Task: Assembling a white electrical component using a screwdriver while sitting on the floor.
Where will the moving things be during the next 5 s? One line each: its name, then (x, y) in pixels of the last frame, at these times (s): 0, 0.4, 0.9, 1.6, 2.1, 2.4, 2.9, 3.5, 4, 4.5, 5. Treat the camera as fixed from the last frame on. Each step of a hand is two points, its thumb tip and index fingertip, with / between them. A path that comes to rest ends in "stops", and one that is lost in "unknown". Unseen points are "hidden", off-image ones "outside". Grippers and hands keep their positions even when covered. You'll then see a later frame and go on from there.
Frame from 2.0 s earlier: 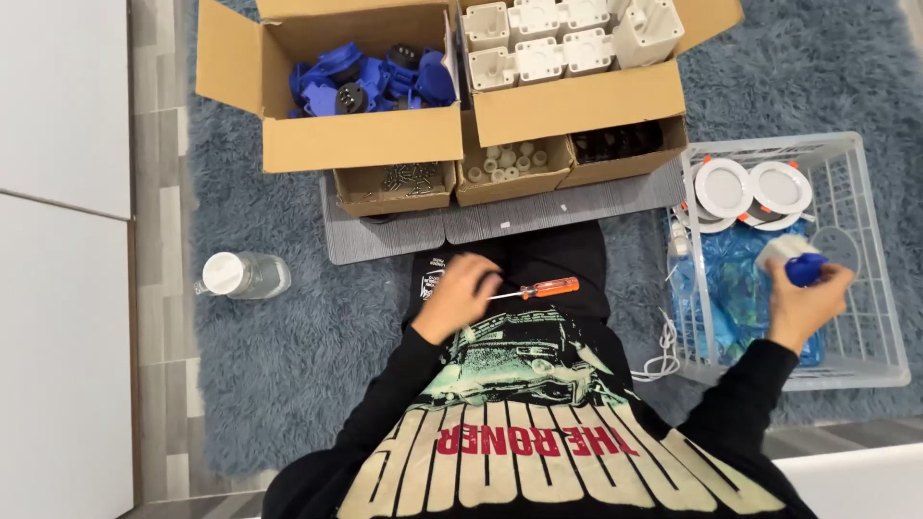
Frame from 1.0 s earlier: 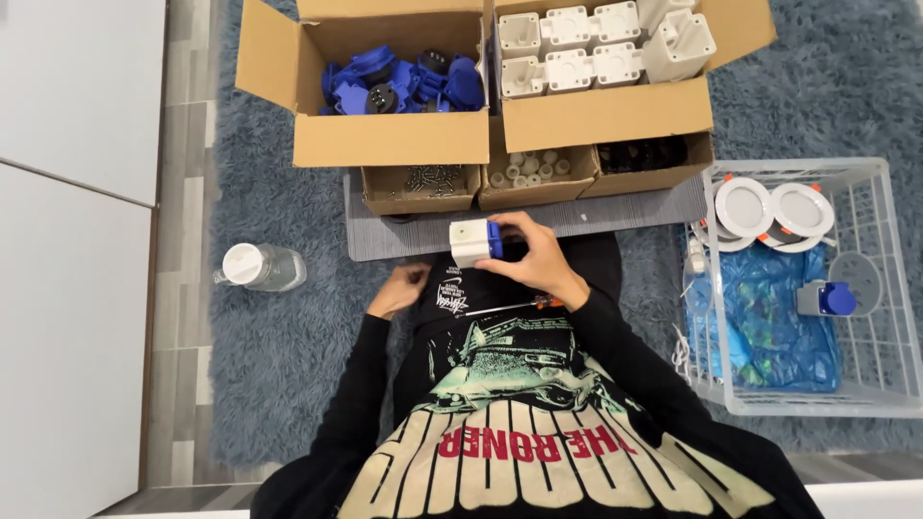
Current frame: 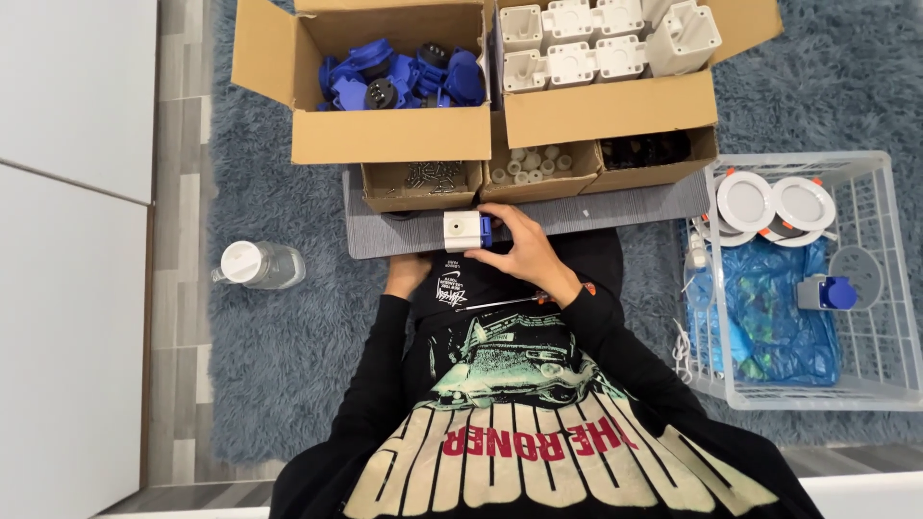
small white threaded plug: (456, 225) (458, 223) (457, 224) (456, 222) (456, 224) (456, 225) (463, 210) (472, 189) hidden hidden hidden
left hand: (427, 261)/(421, 254) (446, 256)/(449, 251) (463, 226)/(461, 216) (459, 230)/(452, 219) (456, 231)/(472, 220) (467, 225)/(464, 216) (459, 227)/(472, 221) (485, 196)/(470, 197) (496, 238)/(494, 222) (488, 239)/(484, 218) (485, 238)/(482, 217)
right hand: (470, 253)/(480, 207) (469, 248)/(473, 205) (470, 248)/(470, 207) (470, 249)/(473, 209) (470, 248)/(473, 208) (470, 249)/(474, 208) (469, 249)/(472, 209) (468, 245)/(477, 209) (472, 249)/(479, 213) (545, 299)/(543, 281) (575, 302)/(572, 283)

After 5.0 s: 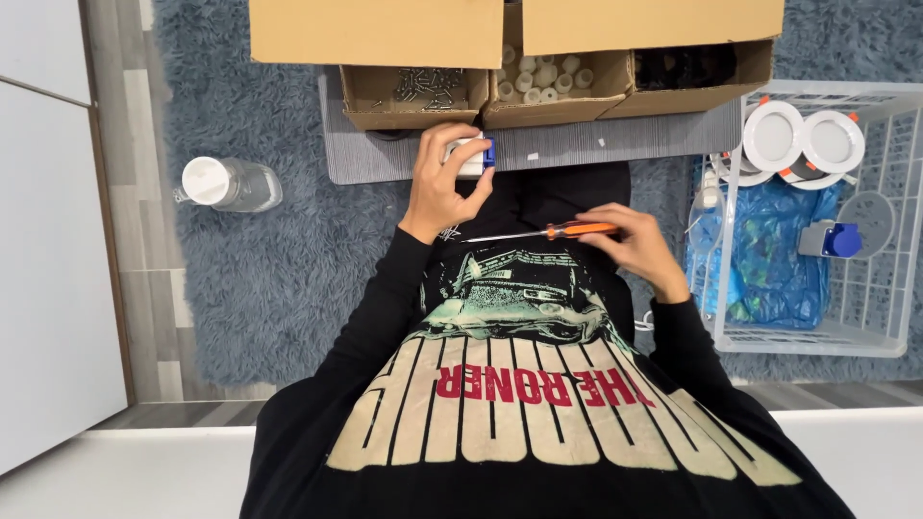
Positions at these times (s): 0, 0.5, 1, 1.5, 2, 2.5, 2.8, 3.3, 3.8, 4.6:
orange-handled screwdriver: (551, 232) (609, 181) (607, 176) (601, 177) (597, 185) (597, 180) (596, 180) (596, 181) (598, 181) (604, 181)
right hand: (582, 241)/(580, 221) (671, 183)/(666, 170) (669, 174)/(665, 162) (641, 181)/(642, 163) (638, 179)/(639, 163) (636, 172)/(636, 157) (647, 164)/(626, 159) (645, 165)/(623, 159) (647, 165)/(623, 159) (621, 191)/(632, 161)

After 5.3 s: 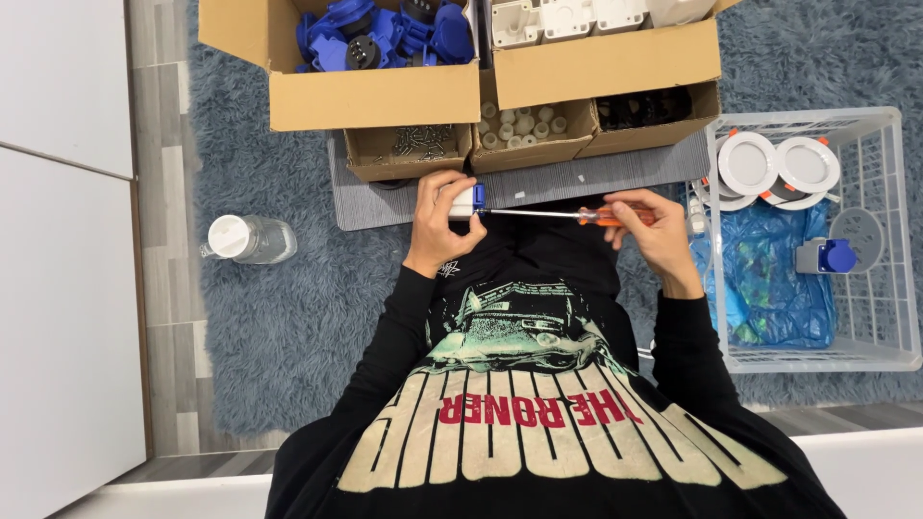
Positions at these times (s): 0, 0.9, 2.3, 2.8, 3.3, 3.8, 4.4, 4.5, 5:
orange-handled screwdriver: (581, 216) (584, 213) (594, 215) (605, 212) (610, 206) (601, 202) (594, 210) stops
left hand: (477, 214)/(474, 180) (476, 209)/(481, 206) (484, 207)/(489, 204) (455, 186)/(457, 182) (467, 198)/(459, 192) (487, 213)/(482, 171) (498, 226)/(488, 211) (495, 220)/(488, 212) (490, 213)/(486, 205)
right hand: (617, 204)/(610, 195) (607, 223)/(612, 200) (614, 226)/(621, 209) (626, 222)/(633, 206) (639, 215)/(643, 199) (653, 203)/(648, 190) (644, 205)/(641, 195) (644, 204)/(640, 195) (635, 199)/(621, 203)

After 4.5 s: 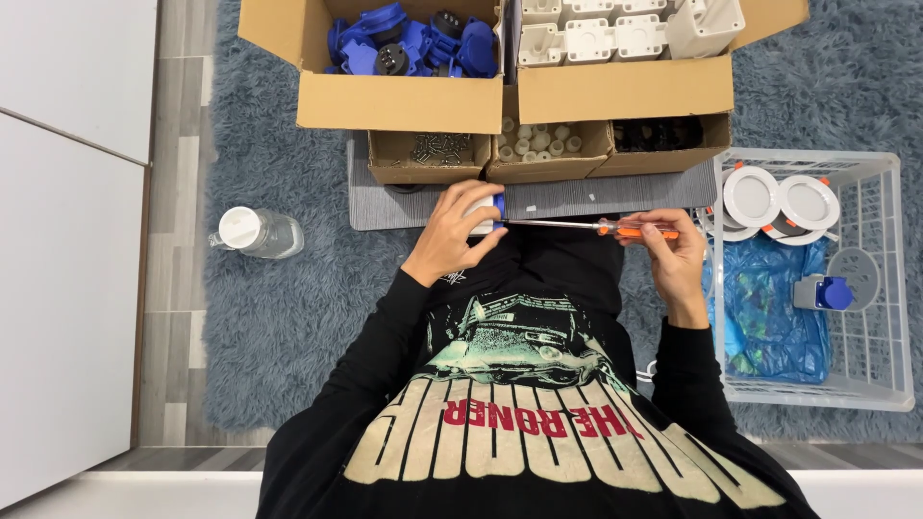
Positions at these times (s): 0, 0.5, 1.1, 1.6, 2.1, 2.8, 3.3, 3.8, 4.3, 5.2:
right hand: (651, 223)/(648, 214) (642, 218)/(628, 221) (634, 222)/(621, 216) (631, 224)/(618, 220) (632, 224)/(621, 218) (624, 239)/(630, 222) (624, 233)/(627, 220) (623, 235)/(626, 220) (627, 235)/(626, 225) (632, 230)/(616, 226)

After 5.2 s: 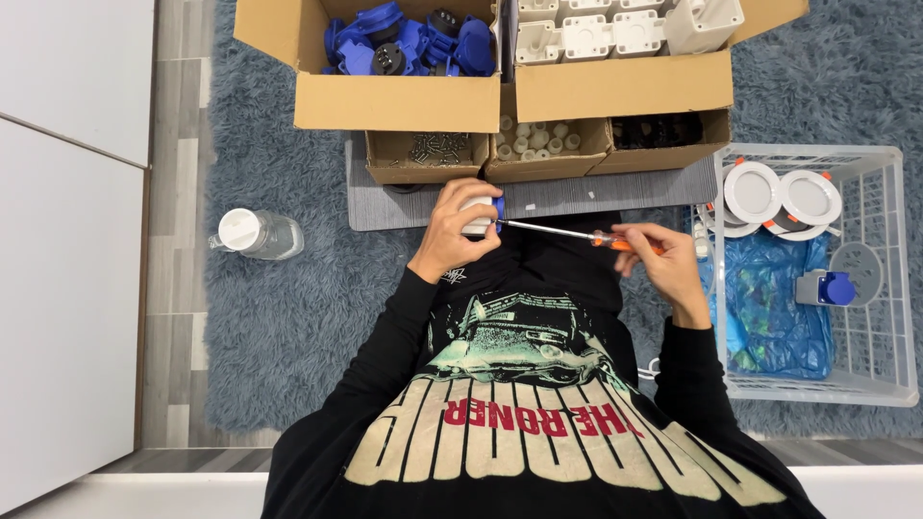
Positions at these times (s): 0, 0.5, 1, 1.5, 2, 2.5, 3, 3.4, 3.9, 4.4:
orange-handled screwdriver: (596, 238) (598, 236) (598, 238) (597, 239) (607, 237) (616, 232) (615, 232) (608, 219) stops
left hand: (494, 225)/(496, 219) (494, 226)/(496, 221) (494, 228)/(497, 222) (495, 228)/(496, 222) (500, 222)/(506, 218) (451, 178)/(453, 177) (420, 156)/(415, 158) (495, 224)/(488, 194) (499, 228)/(493, 184) (502, 228)/(500, 196)
right hand: (632, 229)/(616, 225) (615, 249)/(621, 229) (621, 244)/(625, 232) (631, 235)/(619, 230) (630, 246)/(634, 232) (647, 240)/(648, 227) (644, 240)/(645, 227) (642, 233)/(639, 216) (650, 222)/(645, 210) (657, 222)/(650, 211)

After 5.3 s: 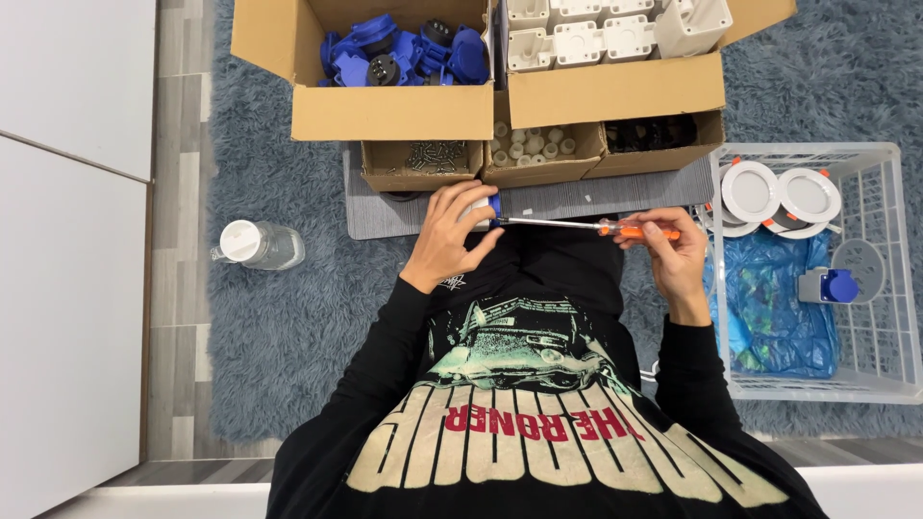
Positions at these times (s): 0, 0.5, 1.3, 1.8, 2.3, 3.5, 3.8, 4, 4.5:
right hand: (652, 223)/(647, 215) (647, 221)/(640, 213) (631, 222)/(623, 214) (639, 215)/(616, 217) (641, 215)/(618, 215) (628, 226)/(620, 218) (620, 234)/(621, 216) (630, 221)/(617, 217) (632, 221)/(616, 218)

